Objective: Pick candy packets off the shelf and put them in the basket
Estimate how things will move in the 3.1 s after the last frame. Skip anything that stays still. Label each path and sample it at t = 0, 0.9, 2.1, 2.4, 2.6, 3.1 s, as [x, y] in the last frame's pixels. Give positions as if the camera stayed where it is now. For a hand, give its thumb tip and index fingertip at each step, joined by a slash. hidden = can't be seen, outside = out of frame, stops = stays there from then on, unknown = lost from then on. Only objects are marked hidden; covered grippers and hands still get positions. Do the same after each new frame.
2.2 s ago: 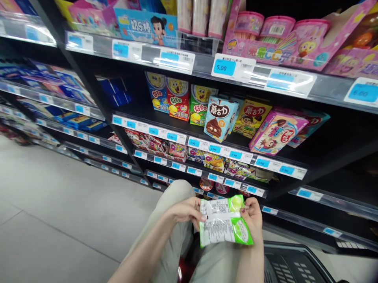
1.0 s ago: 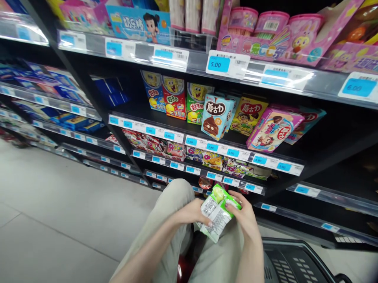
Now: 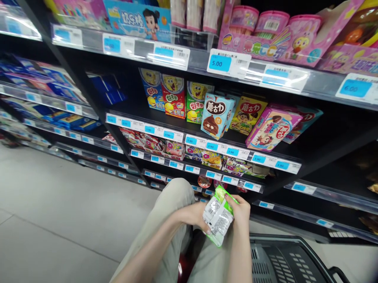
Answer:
green candy packet: [219, 215] [231, 243] [224, 208] [224, 208] [225, 207] [229, 210]
left hand: [210, 240]/[219, 221] [214, 247]/[224, 240] [216, 231]/[223, 209] [217, 231]/[223, 210] [219, 229]/[223, 211] [217, 214]/[220, 207]
right hand: [225, 195]/[228, 196] [247, 215]/[240, 208] [229, 194]/[229, 193] [230, 193]/[231, 193] [230, 193]/[231, 193] [230, 219]/[225, 203]

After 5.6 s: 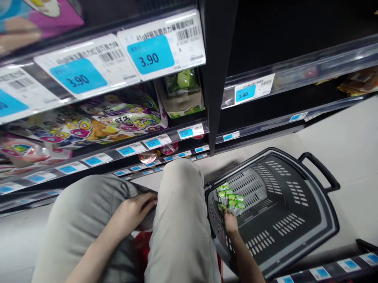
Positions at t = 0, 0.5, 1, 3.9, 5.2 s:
green candy packet: [224, 208] [220, 197] [222, 200] hidden hidden
green candy packet: [182, 82] [182, 82] [182, 82] hidden [152, 168]
left hand: [156, 200]/[158, 199] [156, 199]/[158, 198] [157, 199]/[160, 198] [124, 204]/[135, 199] [88, 213]/[83, 187]
right hand: [227, 215]/[225, 211] [219, 203]/[217, 197] [222, 201]/[227, 197] unknown

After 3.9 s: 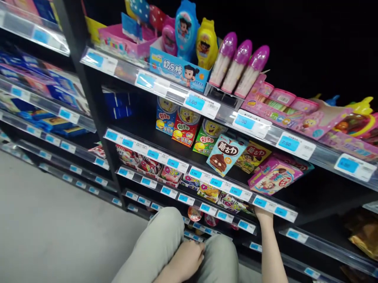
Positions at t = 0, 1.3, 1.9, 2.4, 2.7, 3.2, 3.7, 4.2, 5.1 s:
green candy packet: hidden [210, 234] [205, 237] [208, 245] [210, 245] [215, 244] [213, 248] [213, 245] [209, 242]
left hand: [201, 255]/[203, 257] [204, 248]/[203, 226] [200, 244]/[203, 231] [203, 249]/[206, 240] [204, 249]/[205, 240] [208, 255]/[209, 240] [205, 251]/[205, 249] [202, 241]/[201, 246] [203, 240]/[199, 240]

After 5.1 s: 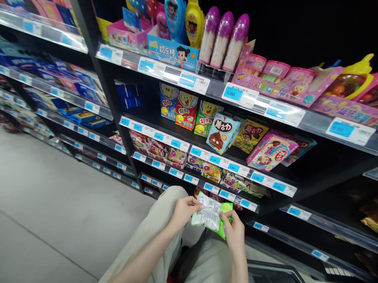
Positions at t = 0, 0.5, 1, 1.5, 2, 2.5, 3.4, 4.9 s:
green candy packet: [211, 214] [211, 215] [212, 216] [213, 218] [217, 223] [218, 221] [213, 217] [228, 268]
left hand: [203, 207]/[200, 207] [202, 206]/[197, 194] [203, 204]/[196, 195] [211, 223]/[209, 208] [206, 220]/[205, 206] [207, 216]/[209, 211] [204, 214]/[209, 205] [215, 261]/[219, 256]
right hand: [222, 214]/[224, 220] [222, 216]/[225, 222] [223, 214]/[232, 214] [223, 213]/[231, 213] [228, 218]/[234, 215] [231, 216]/[235, 214] [218, 217]/[217, 220] [242, 270]/[239, 272]

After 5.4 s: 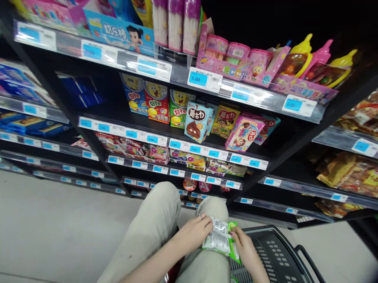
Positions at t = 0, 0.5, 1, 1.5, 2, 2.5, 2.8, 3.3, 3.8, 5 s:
green candy packet: [220, 237] [217, 237] [215, 236] [209, 244] [212, 237] [212, 234] [212, 235] [209, 236] [214, 238] [215, 240]
left hand: [208, 230]/[210, 230] [211, 232]/[212, 232] [209, 240]/[206, 221] [196, 244]/[203, 233] [206, 232]/[209, 228] [207, 248]/[208, 229] [206, 235]/[207, 227] [203, 227]/[202, 222] [212, 227]/[209, 234] [211, 228]/[208, 233]
right hand: [231, 231]/[231, 237] [222, 233]/[220, 236] [224, 230]/[222, 234] [218, 244]/[214, 245] [220, 236]/[216, 235] [216, 238]/[211, 237] [215, 228]/[211, 229] [216, 236]/[216, 232] [225, 241]/[222, 239] [230, 244]/[226, 243]

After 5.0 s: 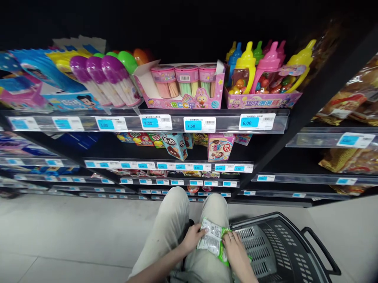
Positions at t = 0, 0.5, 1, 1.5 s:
green candy packet: [213, 239] [214, 239] [217, 243] [224, 258]
left hand: [208, 230]/[207, 233] [207, 231]/[202, 236] [212, 243]/[214, 232] [211, 256]/[213, 246]
right hand: [227, 240]/[223, 240] [225, 236]/[227, 239] [222, 242]/[226, 237] [233, 246]/[236, 246]

